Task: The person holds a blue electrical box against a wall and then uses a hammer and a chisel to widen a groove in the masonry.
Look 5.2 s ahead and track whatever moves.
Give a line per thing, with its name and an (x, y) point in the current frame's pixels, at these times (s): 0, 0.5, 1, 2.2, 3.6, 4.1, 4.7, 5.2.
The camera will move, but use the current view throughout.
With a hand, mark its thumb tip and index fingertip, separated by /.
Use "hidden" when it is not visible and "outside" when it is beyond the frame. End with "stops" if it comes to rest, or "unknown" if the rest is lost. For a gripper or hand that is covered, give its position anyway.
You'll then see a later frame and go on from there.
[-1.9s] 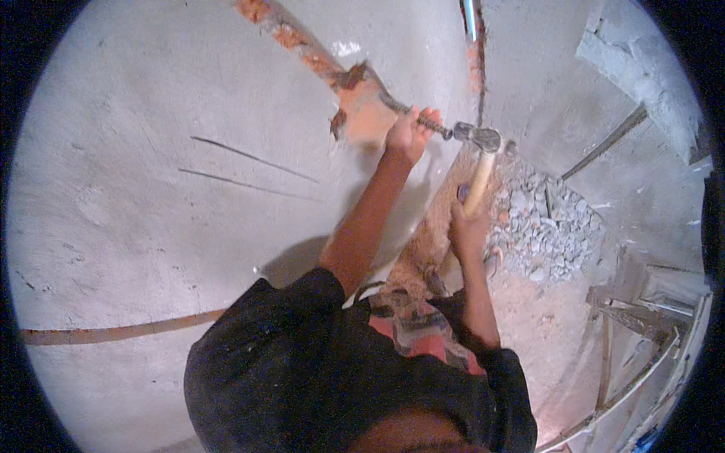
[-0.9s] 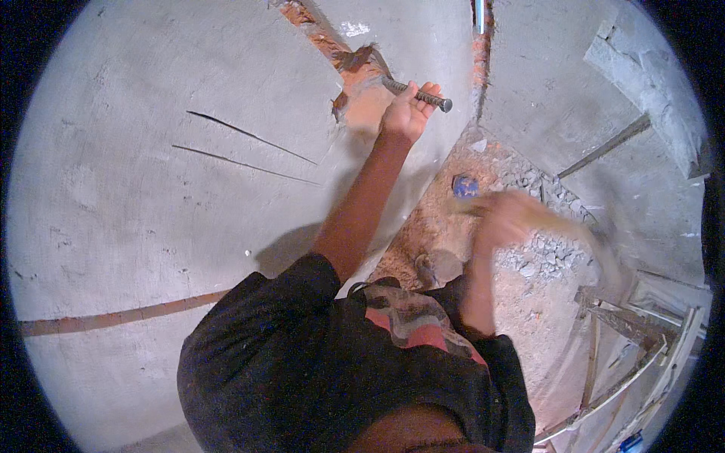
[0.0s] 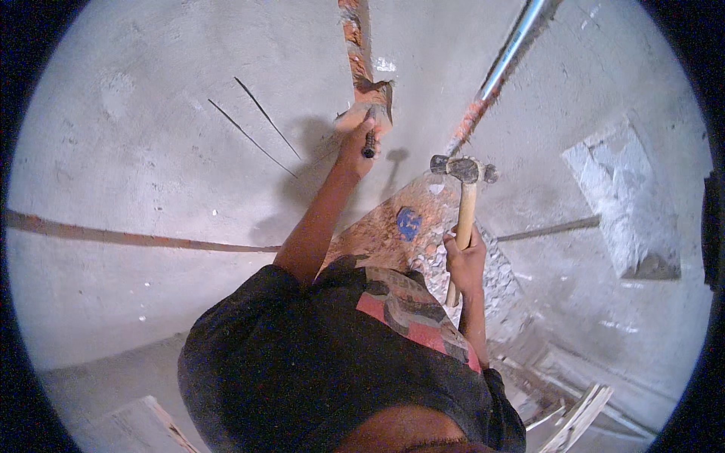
wooden-handled hammer: (467, 211) (485, 179) (541, 169) (447, 139) (489, 99) (455, 118) (451, 124) (496, 127)
ribbed steel chisel: (370, 136) (379, 122) (387, 104) (385, 91) (379, 87) (384, 85) stops
left hand: (370, 120)/(375, 125) (373, 112)/(384, 113) (376, 95)/(382, 92) (377, 89)/(382, 87) (368, 87)/(375, 85) (374, 89)/(382, 90) (371, 84)/(379, 85) (375, 83)/(383, 87)
right hand: (449, 236)/(456, 232) (473, 207)/(480, 200) (505, 186)/(514, 182) (444, 169)/(448, 154) (475, 136)/(483, 126) (451, 150)/(455, 142) (449, 148)/(454, 143) (471, 133)/(486, 123)

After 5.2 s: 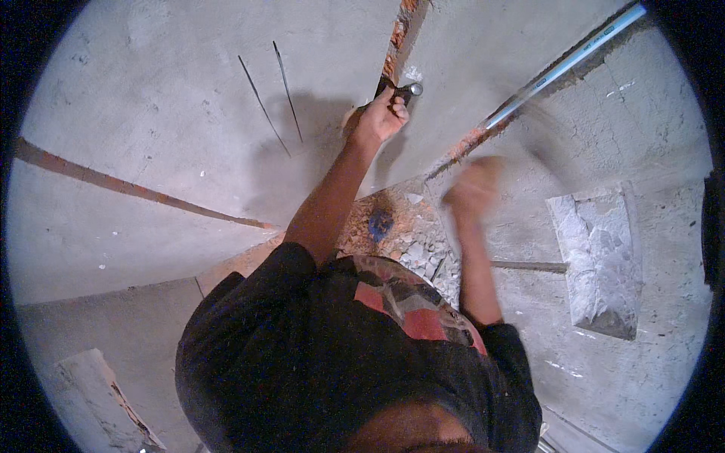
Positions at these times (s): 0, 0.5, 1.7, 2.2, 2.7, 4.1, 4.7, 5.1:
wooden-handled hammer: (498, 161) (687, 236) (661, 243) (664, 190) (613, 152) (455, 192) (445, 199) (446, 216)
ribbed steel chisel: (403, 92) (409, 103) (406, 93) (396, 91) (392, 91) (374, 133) (379, 137) (370, 133)
left hand: (391, 86)/(397, 92) (385, 94)/(388, 103) (387, 87)/(390, 94) (387, 88)/(390, 94) (380, 90)/(382, 96) (376, 121)/(379, 127) (383, 124)/(389, 137) (376, 125)/(371, 136)
right hand: (473, 160)/(489, 154) (616, 183)/(627, 172) (595, 157)/(604, 157) (651, 174)/(654, 166) (563, 141)/(562, 143) (442, 214)/(448, 213) (430, 225)/(437, 221) (429, 237)/(436, 236)

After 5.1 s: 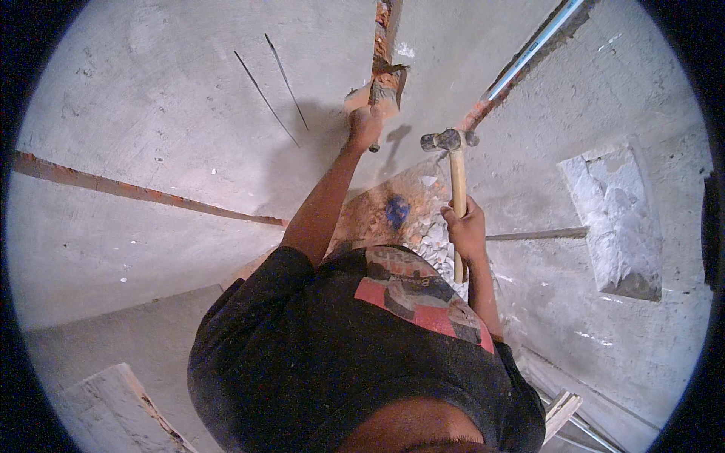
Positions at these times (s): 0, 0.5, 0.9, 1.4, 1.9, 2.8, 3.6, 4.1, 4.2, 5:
wooden-handled hammer: (459, 187) (456, 191) (456, 199) (456, 196) (456, 209) (468, 202) (462, 205) (495, 193) (518, 198) (531, 224)
ribbed steel chisel: (374, 116) (377, 125) (369, 109) (364, 106) (360, 98) (363, 125) (370, 150) (370, 125) (372, 123) (366, 122)
left hand: (378, 107)/(375, 118) (384, 124)/(377, 128) (376, 117)/(368, 119) (370, 119)/(363, 114) (363, 113)/(359, 111) (371, 117)/(369, 122) (368, 140)/(379, 146) (366, 117)/(372, 119) (368, 116)/(375, 117) (362, 113)/(368, 114)
right hand: (445, 210)/(451, 208) (446, 213)/(453, 213) (445, 224)/(451, 222) (445, 221)/(451, 218) (445, 233)/(448, 228) (455, 223)/(460, 220) (451, 225)/(456, 223) (477, 207)/(483, 207) (497, 204)/(501, 206) (503, 215)/(507, 208)

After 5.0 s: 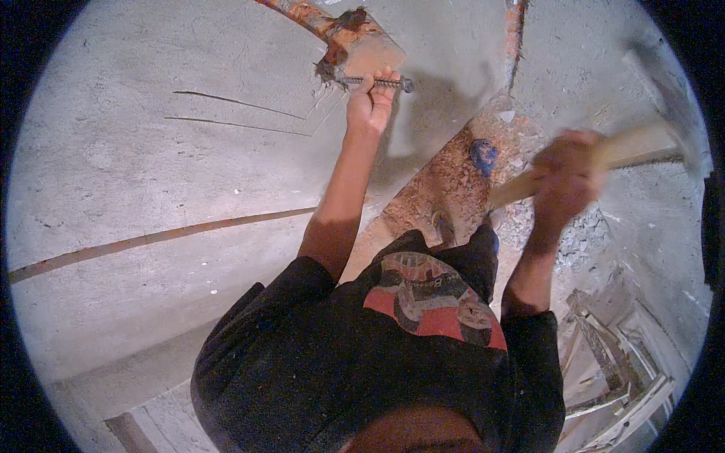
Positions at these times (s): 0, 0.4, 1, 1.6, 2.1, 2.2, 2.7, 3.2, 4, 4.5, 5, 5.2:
wooden-handled hammer: (603, 155) (467, 138) (471, 141) (472, 143) (444, 151) (489, 143) (450, 157) (432, 155) (547, 167) (471, 155) (461, 158) (515, 143)
ribbed steel chisel: (376, 82) (374, 83) (371, 81) (375, 88) (372, 86) (370, 87) (366, 90) (368, 81) (368, 88) (367, 91) stops
left hand: (367, 75)/(374, 73) (363, 79)/(370, 77) (361, 75)/(369, 74) (361, 70)/(367, 68) (362, 80)/(370, 79) (359, 80)/(366, 79) (355, 70)/(364, 67) (360, 75)/(368, 74) (356, 79)/(365, 79) (358, 81)/(365, 82) stops
right hand: (559, 148)/(562, 137) (464, 164)/(471, 154) (464, 165)/(463, 163) (474, 165)/(476, 165) (442, 172)/(443, 168) (479, 166)/(480, 161) (450, 167)/(450, 161) (447, 171)/(448, 166) (503, 172)/(507, 172) (453, 175)/(464, 172) (449, 173)/(453, 170) (466, 164)/(473, 159)

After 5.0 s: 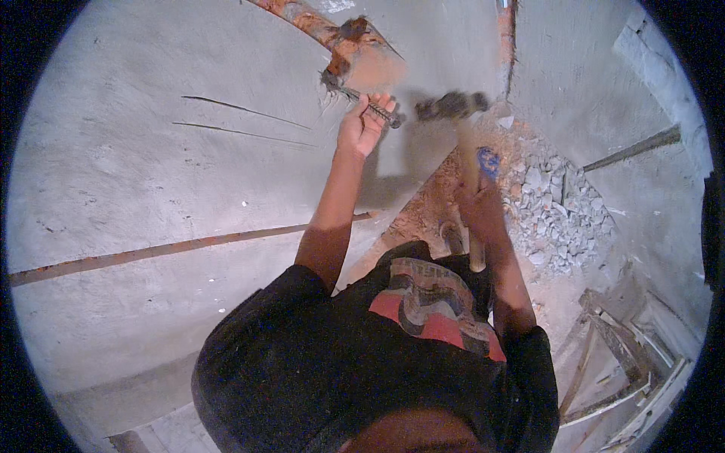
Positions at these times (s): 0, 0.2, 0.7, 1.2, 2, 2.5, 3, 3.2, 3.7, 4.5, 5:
wooden-handled hammer: (469, 161) (520, 141) (490, 166) (551, 152) (567, 130) (503, 141) (460, 165) (599, 176) (517, 150) (585, 206) (537, 173)
ribbed steel chisel: (369, 105) (372, 105) (416, 124) (401, 100) (391, 94) (387, 106) (387, 109) (383, 102) (385, 109) (381, 114) (407, 108)
left hand: (362, 96)/(369, 96) (364, 96)/(372, 96) (410, 111)/(421, 117) (394, 91)/(407, 89) (379, 86)/(390, 85) (380, 91)/(390, 92) (380, 93)/(391, 94) (374, 93)/(384, 94) (373, 101)/(383, 101) (375, 100)/(383, 101) (416, 102)/(419, 113)
right hand: (459, 177)/(462, 174) (474, 166)/(481, 161) (473, 192)/(479, 188) (528, 172)/(533, 170) (538, 144)/(541, 145) (489, 161)/(499, 149) (457, 170)/(459, 167) (561, 164)/(565, 157) (499, 171)/(501, 163) (528, 172)/(538, 178) (497, 183)/(506, 185)

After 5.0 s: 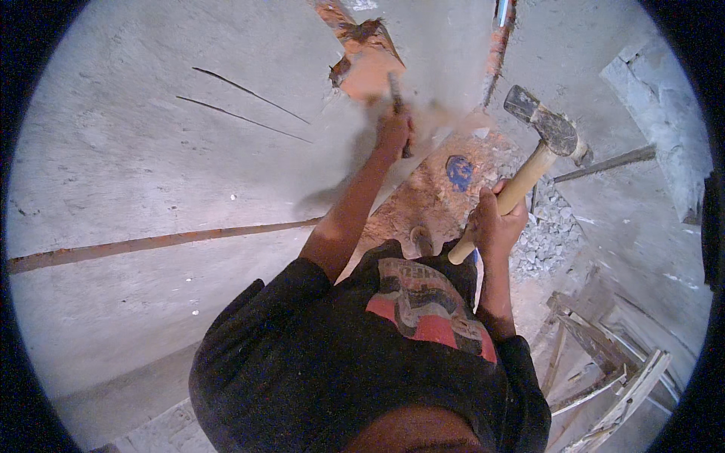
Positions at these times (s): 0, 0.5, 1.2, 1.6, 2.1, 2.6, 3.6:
wooden-handled hammer: (524, 181) (558, 202) (568, 233) (557, 215) (481, 177) (443, 166) (568, 269)
ribbed steel chisel: (400, 113) (403, 109) (406, 99) (403, 98) (401, 95) (399, 94) (406, 92)
left hand: (410, 108)/(411, 119) (401, 98)/(405, 103) (399, 90)/(407, 92) (398, 88)/(405, 90) (391, 92)/(401, 95) (393, 89)/(401, 91) (399, 83)/(408, 86)
right hand: (488, 188)/(496, 190) (525, 203)/(533, 205) (550, 205)/(551, 205) (538, 199)/(541, 199) (458, 195)/(461, 196) (435, 190)/(441, 190) (574, 255)/(567, 253)

